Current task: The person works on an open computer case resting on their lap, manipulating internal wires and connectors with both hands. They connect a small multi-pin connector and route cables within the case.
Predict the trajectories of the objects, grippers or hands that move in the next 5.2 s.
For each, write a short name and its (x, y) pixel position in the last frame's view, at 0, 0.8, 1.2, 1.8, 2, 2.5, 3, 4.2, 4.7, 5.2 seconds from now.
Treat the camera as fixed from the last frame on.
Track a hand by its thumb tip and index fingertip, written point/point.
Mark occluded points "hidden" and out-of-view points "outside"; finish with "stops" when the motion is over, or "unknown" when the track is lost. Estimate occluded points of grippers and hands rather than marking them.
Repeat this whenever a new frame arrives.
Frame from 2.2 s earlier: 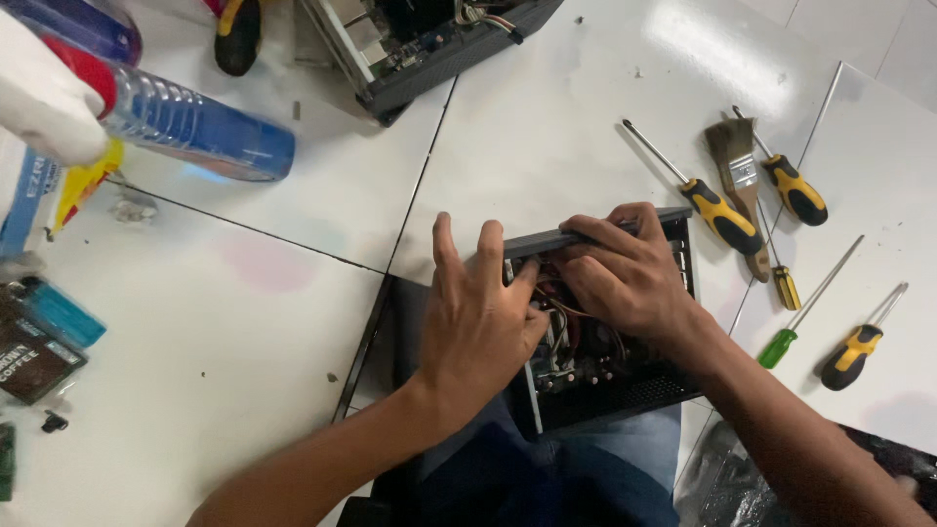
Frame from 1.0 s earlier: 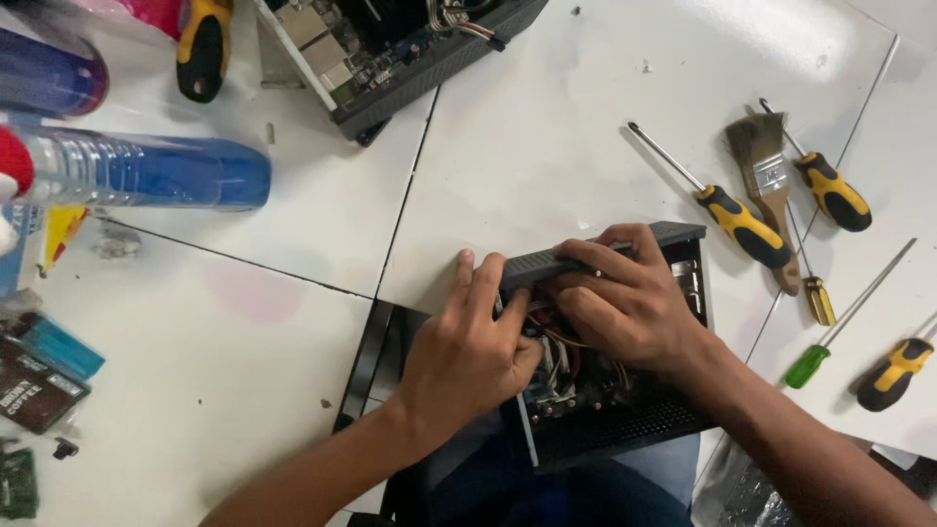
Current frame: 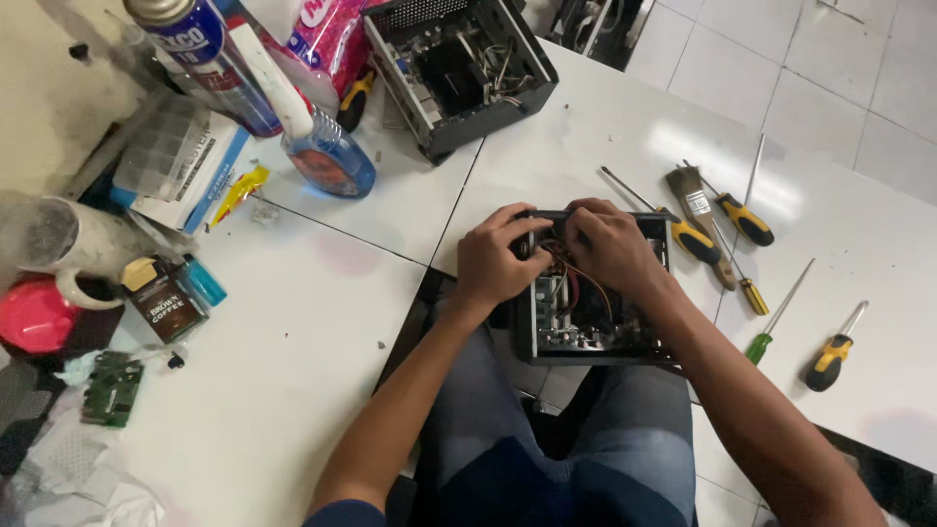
open black computer case: (597, 288) (595, 284) (591, 278) (584, 268) (580, 264) (582, 265) (579, 263) (583, 258) (584, 267) (588, 270)
bundle of multicolored wires: (565, 265) (563, 261) (556, 257) (553, 255) (550, 252) (552, 255) (551, 251) (555, 250) (552, 244) (553, 243)
left hand: (539, 252)/(547, 223) (537, 248)/(550, 217) (534, 252)/(524, 220) (533, 249)/(521, 217) (532, 248)/(520, 209) (533, 247)/(522, 208) (530, 243)/(517, 209) (529, 246)/(521, 205) (531, 247)/(516, 213) (532, 245)/(518, 214)
right hand: (563, 233)/(574, 237) (560, 225)/(567, 235) (559, 223)/(567, 234) (555, 217)/(560, 231) (557, 212)/(562, 231) (549, 216)/(550, 229) (547, 215)/(556, 224) (549, 230)/(554, 231) (588, 223)/(587, 220) (563, 229)/(568, 223)

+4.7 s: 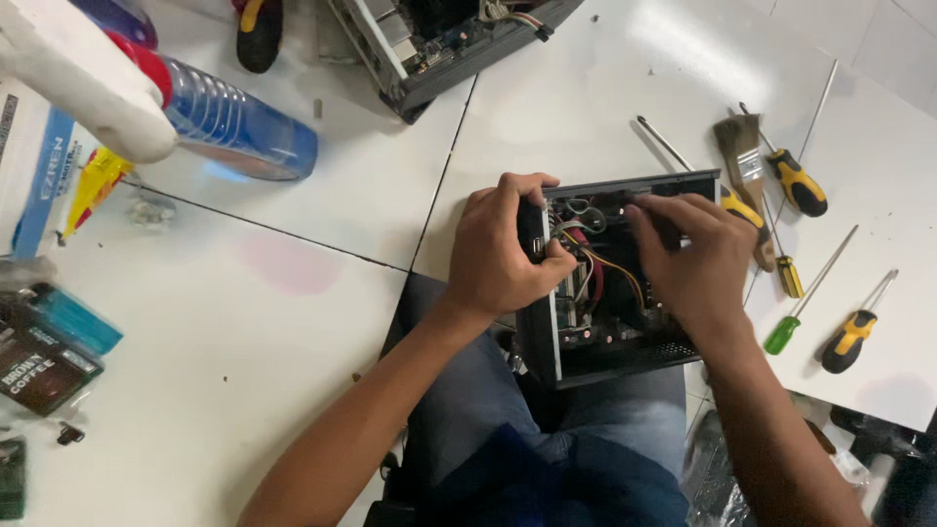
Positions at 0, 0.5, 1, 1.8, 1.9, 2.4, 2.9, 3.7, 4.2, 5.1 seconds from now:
open black computer case: (627, 278) (630, 280) (632, 282) (636, 291) (635, 293) (643, 286) (636, 283) (639, 289) stops
left hand: (555, 249)/(538, 207) (556, 248)/(541, 210) (559, 247)/(552, 210) (556, 258)/(577, 224) (554, 260)/(576, 227) (554, 256)/(577, 229) (557, 256)/(570, 236) (557, 262)/(579, 232) stops
right hand: (628, 206)/(628, 203) (591, 211)/(597, 201) (611, 212)/(610, 212) (606, 226)/(607, 215) (607, 222)/(615, 212) (597, 217)/(600, 206) (603, 232)/(589, 224) (602, 229)/(606, 223) (602, 231)/(600, 222) (590, 245)/(601, 230)

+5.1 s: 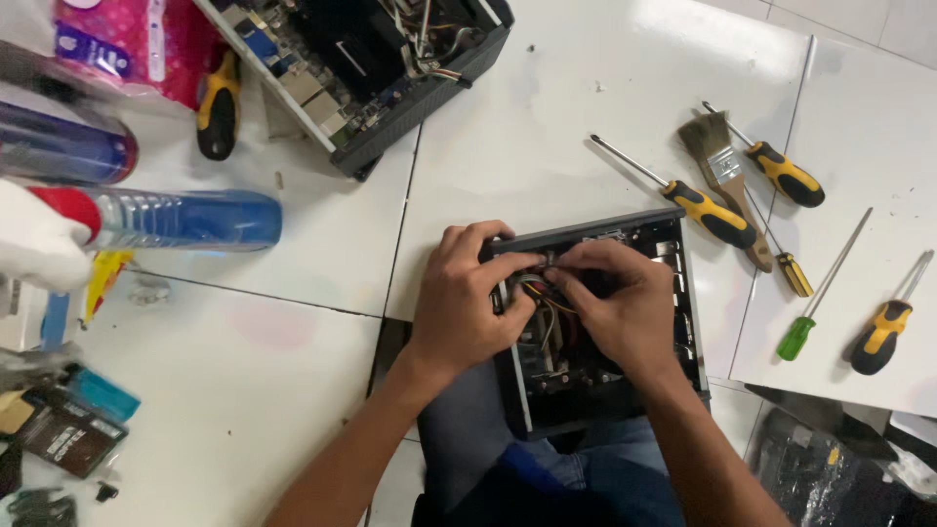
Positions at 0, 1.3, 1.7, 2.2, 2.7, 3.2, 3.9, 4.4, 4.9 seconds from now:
left hand: (517, 292)/(536, 260) (529, 290)/(536, 273) (529, 297)/(529, 276) (527, 294)/(530, 275) (523, 298)/(528, 280) (509, 300)/(509, 289) (502, 295)/(495, 274) (497, 293)/(499, 265) (500, 294)/(502, 259)
right hand: (550, 275)/(557, 259) (561, 263)/(562, 261) (546, 274)/(549, 271) (548, 271)/(553, 275) (547, 278)/(550, 280) (544, 275)/(547, 287) (543, 268)/(543, 275) (542, 259)/(549, 275) (543, 258)/(547, 254)

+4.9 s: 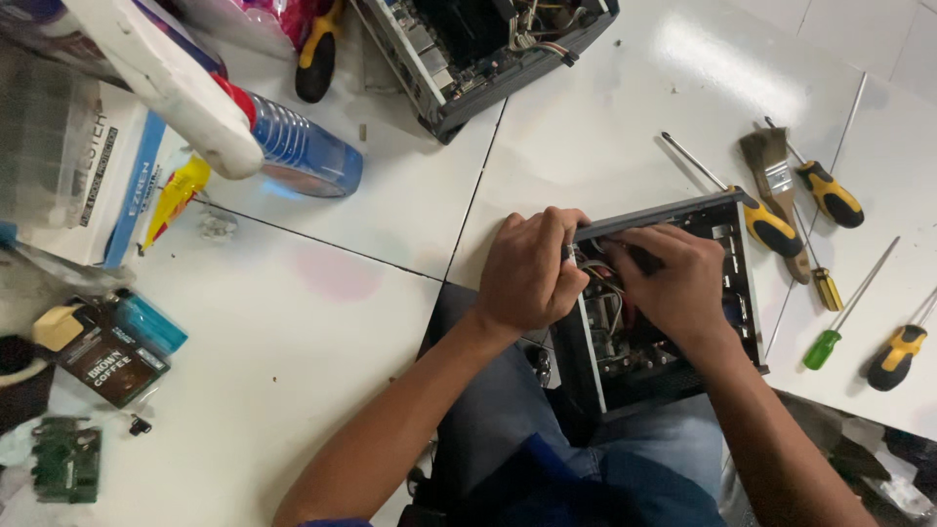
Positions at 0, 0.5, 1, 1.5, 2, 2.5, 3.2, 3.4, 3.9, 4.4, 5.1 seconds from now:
open black computer case: (665, 306) (665, 304) (667, 304) (662, 303) (668, 297) (678, 293) (700, 277) (698, 282) (689, 282) (680, 286) (672, 296)
bundle of multicolored wires: (606, 280) (604, 279) (604, 278) (606, 280) (604, 279) (602, 278) (629, 271) (636, 268) (623, 272) (611, 278) (606, 284)
left hand: (572, 268)/(581, 234) (573, 268)/(584, 230) (578, 266)/(580, 240) (581, 264)/(581, 242) (578, 267)/(582, 242) (585, 268)/(573, 248) (628, 273)/(632, 236) (637, 276)/(624, 244) (635, 274)/(613, 249) (613, 264)/(602, 253) (586, 274)/(589, 261)
right hand: (609, 242)/(614, 238) (610, 245)/(608, 249) (609, 244)/(609, 247) (616, 243)/(612, 249) (613, 241)/(614, 252) (617, 247)/(616, 251) (646, 240)/(644, 238) (640, 239)/(640, 236) (625, 244)/(623, 243) (614, 252)/(615, 252) (611, 246)/(606, 249)

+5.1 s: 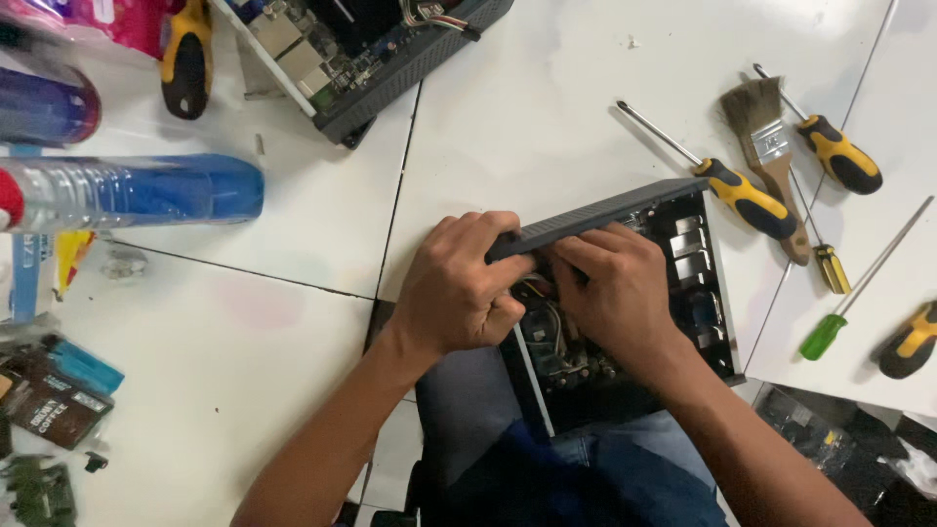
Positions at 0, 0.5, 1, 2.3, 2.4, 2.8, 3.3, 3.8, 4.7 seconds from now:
open black computer case: (618, 307) (617, 314) (619, 312) (604, 350) (608, 353) (602, 355) (609, 353) (618, 354) (631, 336)
bundle of multicolored wires: (545, 296) (543, 292) (550, 295) (566, 290) (570, 289) (570, 274) (555, 285) (575, 292) (575, 292)
small silver connector piece: hidden hidden hidden hidden hidden hidden hidden (730, 280) (783, 307)
left hand: (513, 292)/(523, 271) (510, 290)/(520, 271) (516, 302)/(528, 272) (502, 266)/(523, 262) (505, 270)/(524, 266) (503, 263)/(523, 259) (506, 266)/(525, 262) (511, 267)/(528, 264) (523, 268)/(533, 262)
right hand: (553, 249)/(547, 252) (557, 252)/(548, 253) (570, 250)/(565, 246) (575, 314)/(592, 288) (581, 303)/(596, 288) (584, 282)/(595, 274) (534, 304)/(539, 283) (713, 285)/(681, 266) (777, 319)/(778, 263)

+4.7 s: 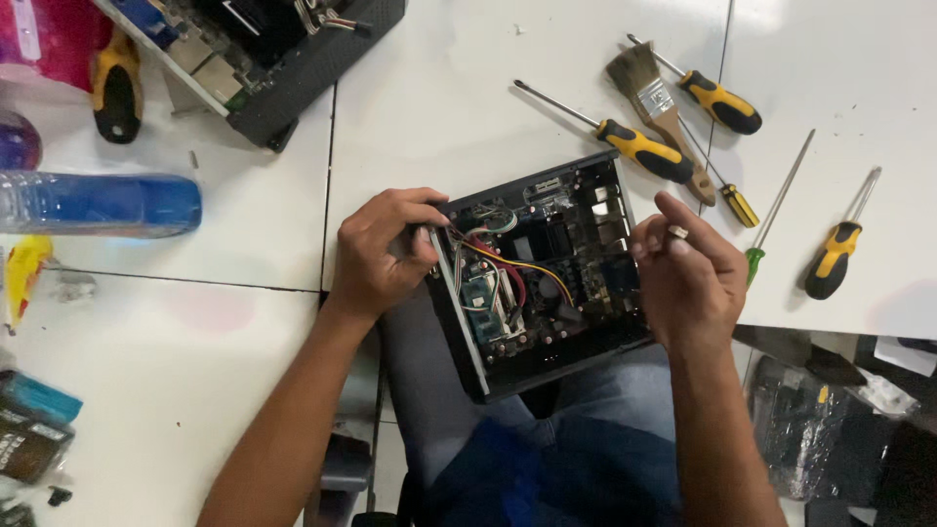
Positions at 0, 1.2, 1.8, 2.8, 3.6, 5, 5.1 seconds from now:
open black computer case: (543, 275) (527, 269) (520, 270) (531, 267) (553, 258) (540, 162) (540, 164)
small silver connector piece: (678, 231) (643, 204) (579, 178) hidden hidden hidden hidden
left hand: (433, 226)/(447, 223) (414, 229)/(433, 221) (416, 229)/(431, 221) (414, 230)/(428, 222) (467, 203)/(479, 171) (419, 117)/(457, 73) (421, 120)/(458, 74)
right hand: (674, 242)/(666, 193) (650, 213)/(651, 201) (590, 188)/(582, 180) (583, 176)/(580, 198) (550, 179)/(564, 187) (559, 85)/(541, 81) (561, 83)/(542, 82)

